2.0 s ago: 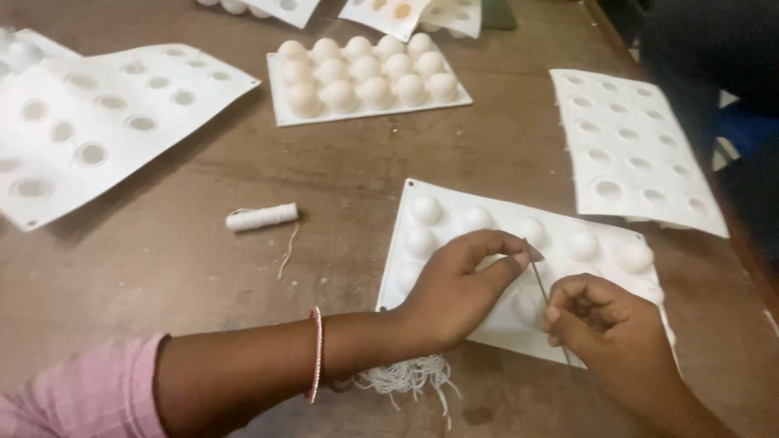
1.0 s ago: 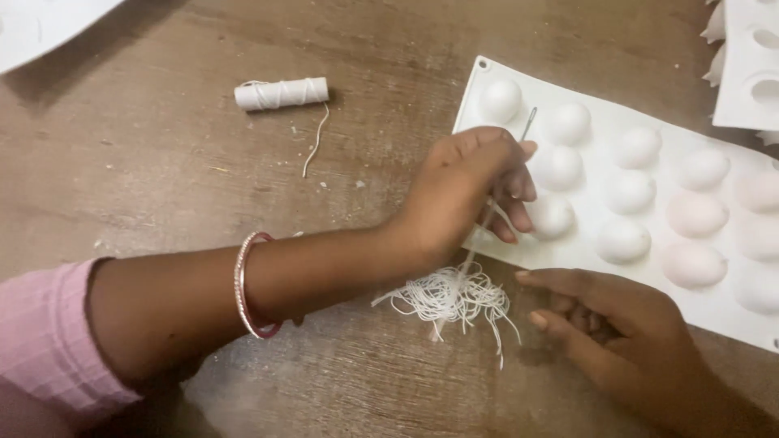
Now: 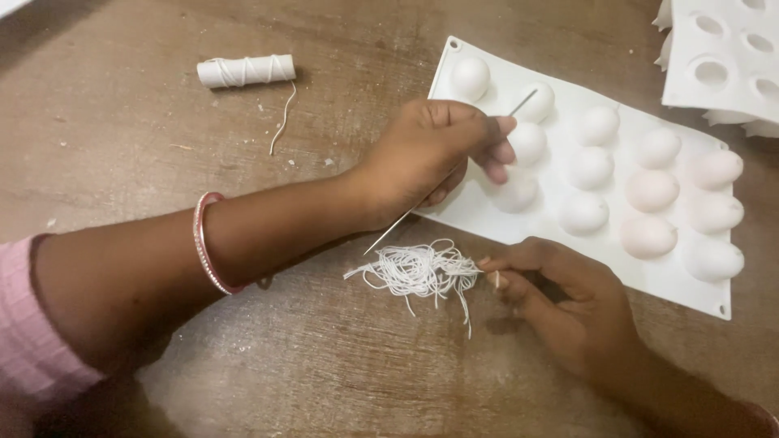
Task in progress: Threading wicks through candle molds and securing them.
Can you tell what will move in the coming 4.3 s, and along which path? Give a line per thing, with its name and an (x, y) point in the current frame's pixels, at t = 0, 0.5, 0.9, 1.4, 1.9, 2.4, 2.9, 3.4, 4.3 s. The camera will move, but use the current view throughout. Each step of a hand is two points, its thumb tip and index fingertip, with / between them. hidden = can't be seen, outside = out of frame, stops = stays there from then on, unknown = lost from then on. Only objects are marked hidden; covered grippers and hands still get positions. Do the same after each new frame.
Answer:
long metal needle: (450, 172) (481, 229) (399, 210) (473, 227) (456, 231) (476, 252) (473, 279) stops
single cut white wick: (489, 274) (558, 227) (610, 206) (556, 215) (534, 234) (554, 230) (566, 236) (564, 234) (559, 233)
bunch of cut white wicks: (420, 270) (497, 267) (424, 246) (416, 203) stops
left hand: (504, 122)/(500, 160) (532, 262)/(511, 266) (413, 266)/(385, 257) (552, 225)/(544, 206) (524, 233)/(510, 243) (538, 242)/(514, 240) (531, 264)/(502, 261) (530, 264)/(499, 263) (524, 266)/(497, 264)
right hand: (504, 288)/(486, 274) (580, 224)/(561, 217) (625, 203)/(605, 204) (571, 227)/(558, 219) (545, 251)/(537, 240) (564, 245)/(556, 235) (572, 237)/(575, 228) (572, 245)/(570, 243) (562, 247)/(561, 243)

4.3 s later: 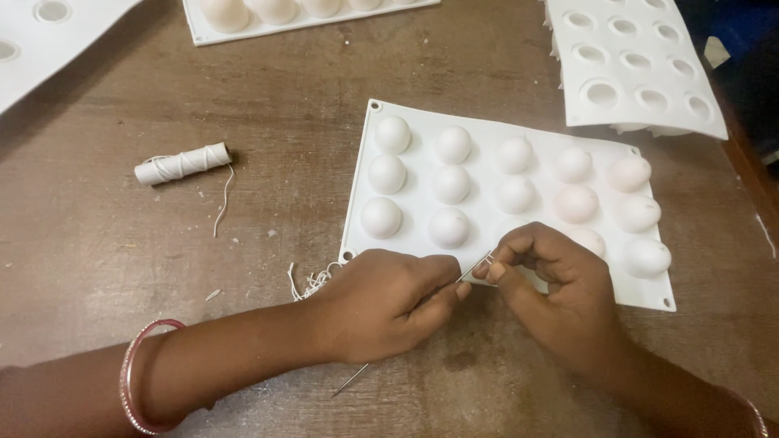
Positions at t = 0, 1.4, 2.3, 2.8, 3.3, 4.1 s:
long metal needle: (414, 322) (416, 329) (413, 319) (407, 306) (408, 300) (442, 298)
single cut white wick: (491, 259) (493, 280) (507, 269) (490, 237) (489, 229) (444, 197)
left hand: (459, 300)/(438, 301) (460, 313)/(450, 308) (464, 297)/(439, 306) (459, 272)/(441, 302) (456, 263)/(449, 296) (459, 255)/(461, 249)
right hand: (497, 272)/(494, 269) (498, 266)/(485, 268) (516, 248)/(507, 249) (521, 245)/(513, 242) (523, 236)/(516, 236) (451, 326)/(450, 332)

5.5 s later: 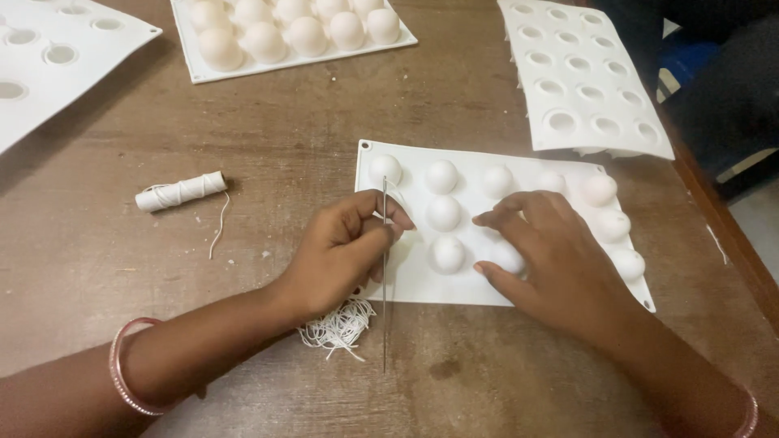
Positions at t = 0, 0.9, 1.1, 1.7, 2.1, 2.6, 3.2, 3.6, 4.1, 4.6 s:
long metal needle: (385, 273) (428, 265) (451, 288) (566, 255) (589, 238) (575, 251) (575, 256) (579, 259) (571, 268) (581, 271)
white silicone candle mold: (499, 224) (538, 233) (538, 233) (538, 233) (532, 235) (526, 235) (526, 236) (527, 236) (536, 236) (534, 236)
single cut white wick: (391, 186) (427, 185) (457, 202) (670, 201) (691, 191) (661, 203) (663, 217) (678, 220) (680, 243) (687, 240)
left hand: (390, 231)/(406, 229) (410, 228)/(423, 247) (438, 265)/(443, 283) (444, 296)/(442, 263) (451, 315)/(441, 286) (446, 310)/(442, 291) (450, 317)/(438, 280) (447, 303)/(430, 299) (449, 308)/(428, 305) (452, 310)/(430, 301)
right hand: (486, 266)/(485, 228) (478, 292)/(463, 271) (457, 319)/(443, 304) (543, 273)/(519, 274) (562, 251)/(536, 251) (555, 261)/(528, 258) (549, 268)/(526, 261) (551, 268)/(527, 263) (546, 279)/(517, 272) (551, 279)/(524, 275)

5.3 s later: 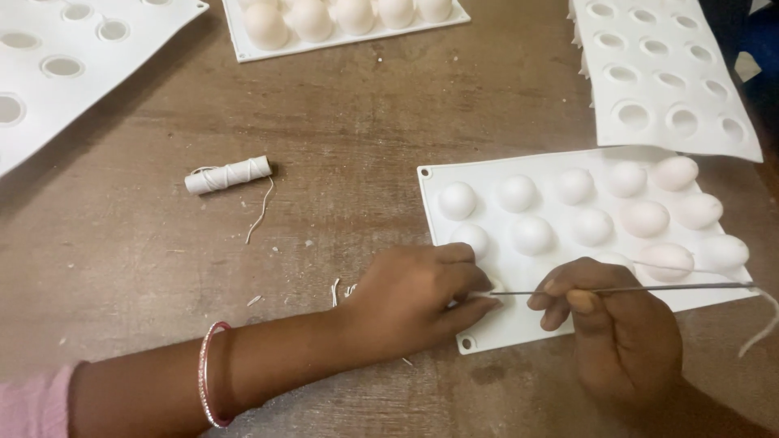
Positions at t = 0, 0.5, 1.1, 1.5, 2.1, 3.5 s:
long metal needle: (621, 290) (608, 265) (621, 214) (619, 216) (604, 213) (605, 213)
white silicone candle mold: (589, 238) (583, 239) (576, 239) (573, 237) (576, 237) (587, 229)
single cut white wick: (750, 287) (723, 248) (712, 167) (702, 166) (685, 158) (703, 174)
left hand: (493, 308)/(477, 298) (491, 312)/(486, 285) (486, 297)/(470, 276) (478, 297)/(469, 285) (474, 303)/(470, 291) (470, 290)/(480, 271)
right hand: (574, 294)/(552, 289) (559, 280)/(537, 289) (620, 208)/(589, 226) (620, 211)/(588, 228) (588, 223)/(561, 240) (582, 227)/(553, 235)

